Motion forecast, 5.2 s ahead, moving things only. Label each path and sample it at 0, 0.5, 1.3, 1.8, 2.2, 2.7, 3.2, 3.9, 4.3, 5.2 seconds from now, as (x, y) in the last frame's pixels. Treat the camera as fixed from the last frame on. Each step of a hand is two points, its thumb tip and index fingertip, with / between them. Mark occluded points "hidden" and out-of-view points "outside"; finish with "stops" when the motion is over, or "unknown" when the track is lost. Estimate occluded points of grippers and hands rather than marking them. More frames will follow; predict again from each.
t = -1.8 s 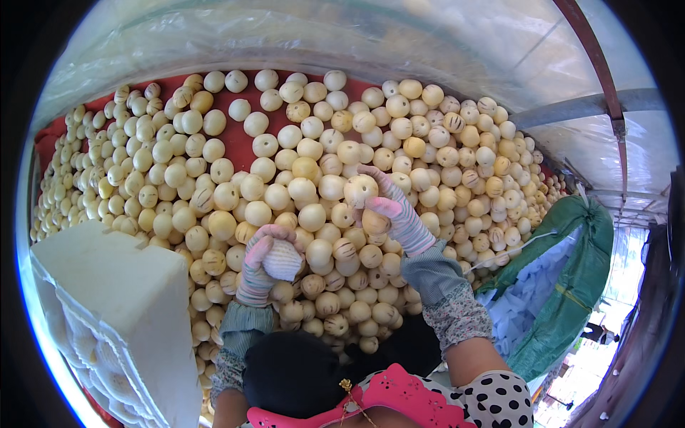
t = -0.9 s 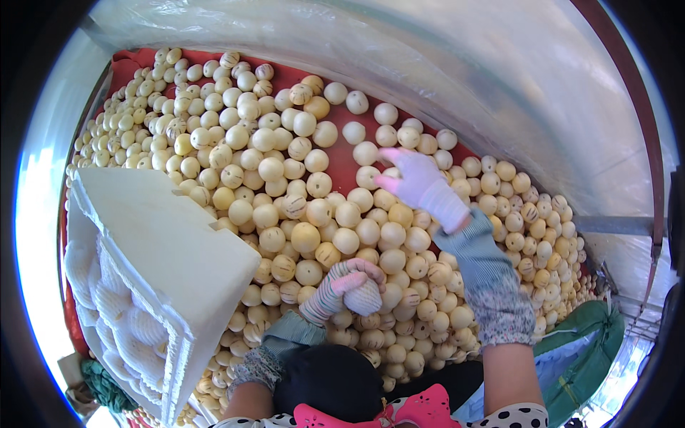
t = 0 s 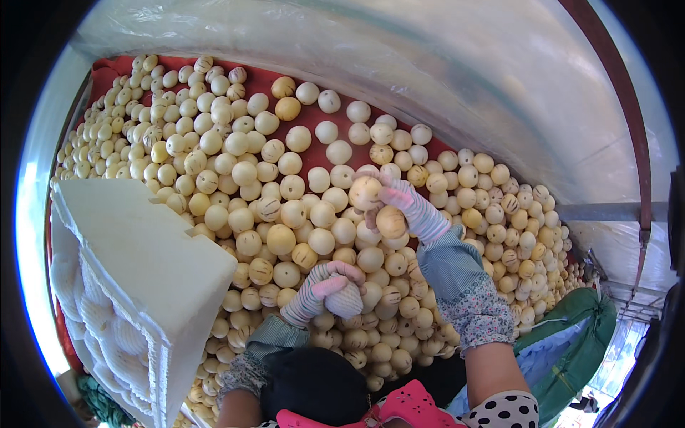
cream striped fruit: (366, 193) (451, 285) hidden hidden hidden hidden hidden hidden hidden hidden
pale yellow striped fruit: (381, 134) (381, 134) (381, 134) (382, 153) (412, 171) (481, 253) hidden hidden hidden hidden
golden fruit with dark stripes: (284, 88) (284, 88) (284, 88) (284, 88) (284, 88) (284, 88) (284, 88) (302, 95) (314, 100) (317, 153)
plain golden fruit: (288, 108) (288, 108) (288, 108) (288, 108) (288, 108) (288, 108) (288, 108) (306, 124) (317, 134) (335, 155)
left hand: (343, 279)/(357, 279) (340, 279)/(352, 278) (340, 280)/(354, 278) (343, 282)/(358, 282) (341, 279)/(355, 278) (339, 279)/(353, 276) (348, 288)/(361, 288) (357, 288)/(368, 287) (353, 288)/(365, 286) (351, 285)/(365, 284)
right hand: (376, 185)/(352, 181) (448, 278)/(440, 261) (440, 203)/(451, 176) (380, 162)/(390, 149) (398, 185)/(409, 164) (477, 259)/(482, 249) (313, 115)/(302, 103) (312, 122)/(296, 101) (319, 113)/(322, 112) (323, 165)/(328, 140)

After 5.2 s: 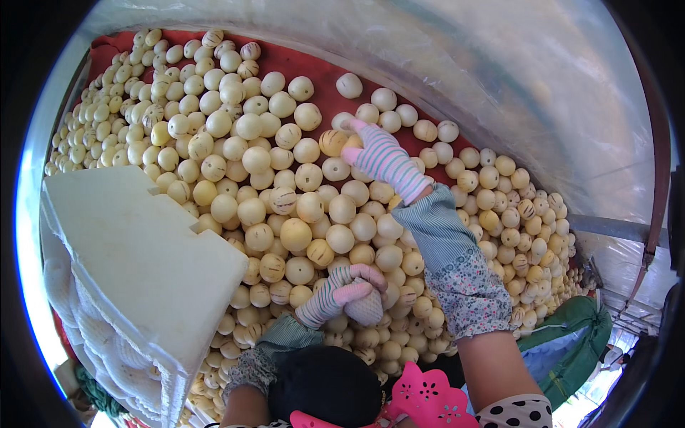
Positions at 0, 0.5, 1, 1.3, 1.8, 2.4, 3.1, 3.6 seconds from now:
fruit wrapped in white foam net: (364, 305) (356, 309) (356, 295) (342, 273) outside (424, 380) (430, 404) (430, 388)
golden fruit with dark stripes: (334, 142) (425, 232) (491, 308) (482, 301) (468, 291) stops
plain golden fruit: (353, 146) (440, 219) (502, 283) (490, 292) (472, 305) (472, 305) (472, 305) (472, 311)
white foam net sleeve: hidden hidden hidden hidden hidden hidden (455, 398) (449, 362)
left hand: (368, 287)/(380, 285) (359, 288)/(373, 289) (353, 273)/(363, 270) (342, 247)/(353, 246) outside (439, 363)/(436, 365) (450, 390)/(448, 387) (447, 370)/(448, 359)
right hand: (340, 155)/(346, 128) (318, 155)/(323, 138) (505, 285)/(506, 269) (487, 296)/(501, 289) (478, 372)/(482, 368) (482, 355)/(491, 355) (473, 387)/(468, 381) (472, 318)/(486, 309)

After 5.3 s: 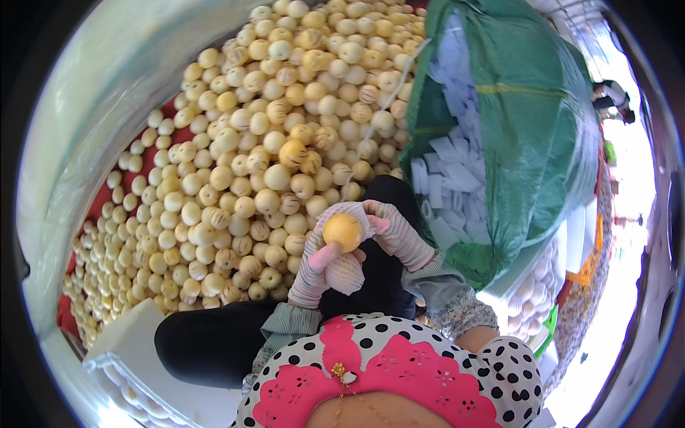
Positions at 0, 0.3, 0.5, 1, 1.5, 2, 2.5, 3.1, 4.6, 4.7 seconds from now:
fruit wrapped in white foam net: (345, 274) (321, 262) (325, 264) (328, 257) (362, 253) (348, 271) (422, 302) (471, 320) (490, 321) (490, 321)
plain golden fruit: (342, 232) (306, 218) (315, 221) (317, 215) (345, 218) (334, 226) (449, 301) (509, 339) hidden hidden
white foam net sleeve: (345, 213) (329, 208) (338, 216) (341, 210) (368, 208) (363, 216) (440, 280) (484, 317) (507, 296) (506, 297)
dark round stool: hidden (440, 356) (430, 365) (435, 350) hidden hidden hidden (466, 366) stops
left hand: (323, 244)/(350, 231) (283, 234)/(316, 223) (295, 232)/(327, 220) (313, 218)/(340, 210) (341, 190)/(364, 184) (357, 215)/(375, 200) (416, 260)/(418, 239) (505, 300)/(487, 299) (508, 303)/(501, 294) (507, 305)/(499, 293)
right hand: (364, 214)/(353, 215) (439, 323)/(446, 323) (449, 387)/(455, 379) (417, 360)/(421, 352) (420, 361)/(421, 356) (428, 348)/(428, 345) (466, 308)/(479, 285) (509, 348)/(517, 336) (488, 350)/(517, 333) (484, 351)/(515, 333)

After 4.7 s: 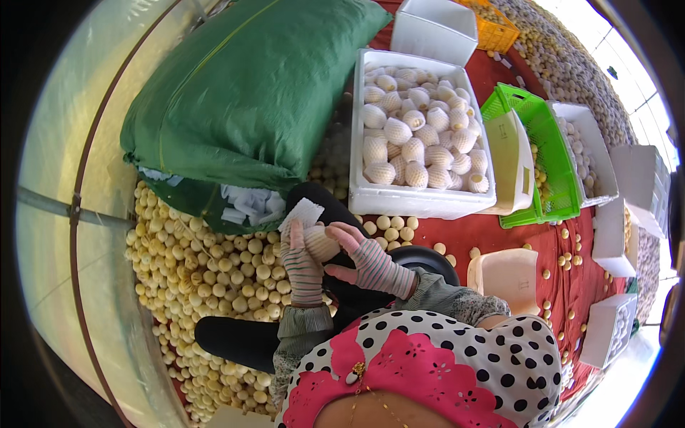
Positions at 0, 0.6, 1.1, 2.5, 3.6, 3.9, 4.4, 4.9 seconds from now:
fruit wrapped in white foam net: (321, 243) (361, 184) hidden hidden hidden hidden hidden hidden
golden fruit with dark stripes: hidden hidden hidden (242, 309) (267, 303) (274, 302) (274, 304) (281, 308)
white foam net sleeve: (302, 216) (312, 251) (276, 279) (233, 311) (265, 302) (274, 302) (274, 304) (281, 308)
white foam net sleeve: hidden hidden hidden hidden hidden hidden (266, 268) (262, 289)
left hand: (297, 225)/(302, 218) (299, 258)/(308, 248) (269, 289)/(273, 279) (254, 302)/(234, 310) (253, 310)/(257, 294) (258, 305)/(264, 294) (255, 298)/(251, 287) (257, 304)/(270, 282)
right hand: (333, 272)/(329, 231) (359, 202)/(357, 170) (379, 100)/(384, 93) (237, 303)/(233, 297) (247, 205)/(247, 194) (254, 215)/(250, 199) (259, 265)/(256, 263) (217, 290)/(211, 283)

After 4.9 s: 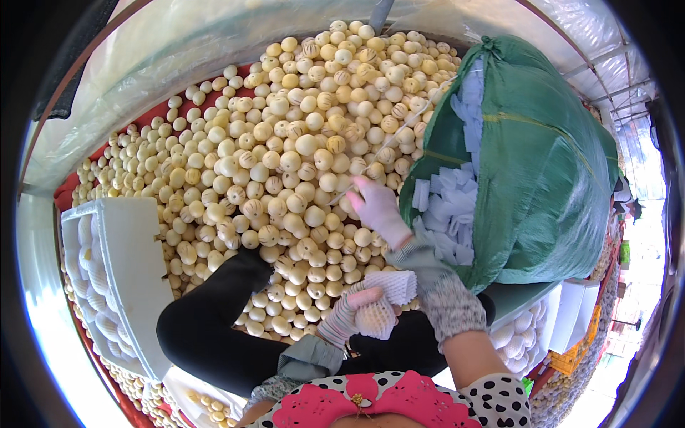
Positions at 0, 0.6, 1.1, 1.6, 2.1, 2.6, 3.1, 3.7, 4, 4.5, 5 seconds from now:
golden fruit with dark stripes: (375, 318) (358, 289) (385, 352) (389, 355) (447, 341) hidden hidden hidden hidden hidden hidden
white foam net sleeve: (375, 318) (358, 289) (385, 352) (389, 355) (447, 341) hidden hidden hidden hidden hidden hidden
white foam net sleeve: (390, 287) (333, 249) (418, 312) (417, 324) (422, 300) (323, 277) (155, 306) hidden hidden hidden hidden
yellow striped fruit: hidden (368, 224) (405, 319) (416, 324) (422, 300) (323, 277) (155, 306) hidden hidden hidden hidden
white foam net sleeve: hidden hidden hidden hidden hidden hidden hidden (415, 196) (411, 195) (436, 235) (378, 305)
left hand: (375, 291)/(395, 290) (349, 264)/(341, 247) (388, 321)/(410, 323) (401, 325)/(411, 321) (414, 298)/(423, 292) (316, 301)/(318, 253) (151, 317)/(139, 292) (83, 288)/(75, 288) (246, 307)/(243, 282) (359, 273)/(353, 257) (373, 290)/(381, 279)
right hand: (350, 194)/(353, 179) (382, 217)/(366, 213) (435, 317)/(408, 302) (416, 337)/(428, 332) (432, 352)/(460, 325) (531, 338)/(530, 337) (425, 231)/(422, 217) (416, 191)/(421, 188) (413, 192)/(425, 172) (442, 230)/(451, 210) (388, 285)/(384, 278)

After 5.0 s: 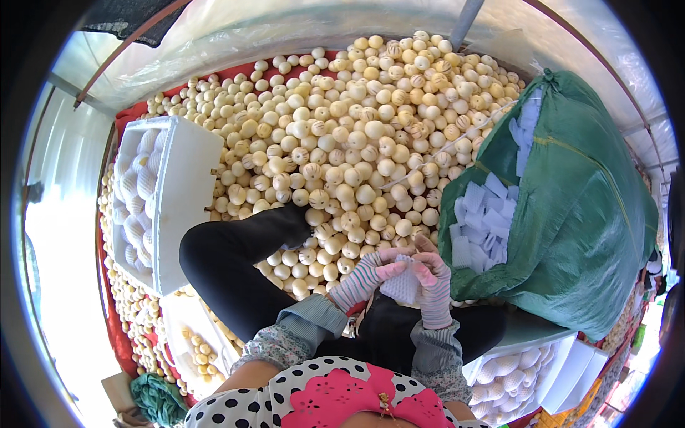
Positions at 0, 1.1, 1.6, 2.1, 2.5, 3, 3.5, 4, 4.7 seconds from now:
white foam net sleeve: (401, 280) (366, 222) (410, 239) (400, 239) (395, 255) (393, 248) (398, 285) (377, 280) (391, 273)
pale yellow striped fruit: hidden (412, 168) (400, 248) (400, 239) (395, 255) (393, 248) (398, 285) (377, 280) (391, 273)
white foam net sleeve: hidden hidden hidden hidden hidden (470, 230) (428, 268) (409, 254) (398, 250)
left hand: (402, 262)/(412, 258) (369, 228)/(371, 224) (397, 261)/(410, 247) (401, 260)/(396, 221) (369, 234)/(399, 236) (381, 239)/(400, 241) (403, 267)/(413, 259) (381, 252)/(407, 264) (389, 247)/(403, 250)
right hand: (417, 265)/(414, 258) (416, 166)/(408, 165) (428, 238)/(417, 235) (408, 250)/(417, 246) (471, 199)/(485, 186) (479, 219)/(486, 212) (430, 254)/(421, 252) (408, 236)/(403, 233) (359, 122)/(366, 107)

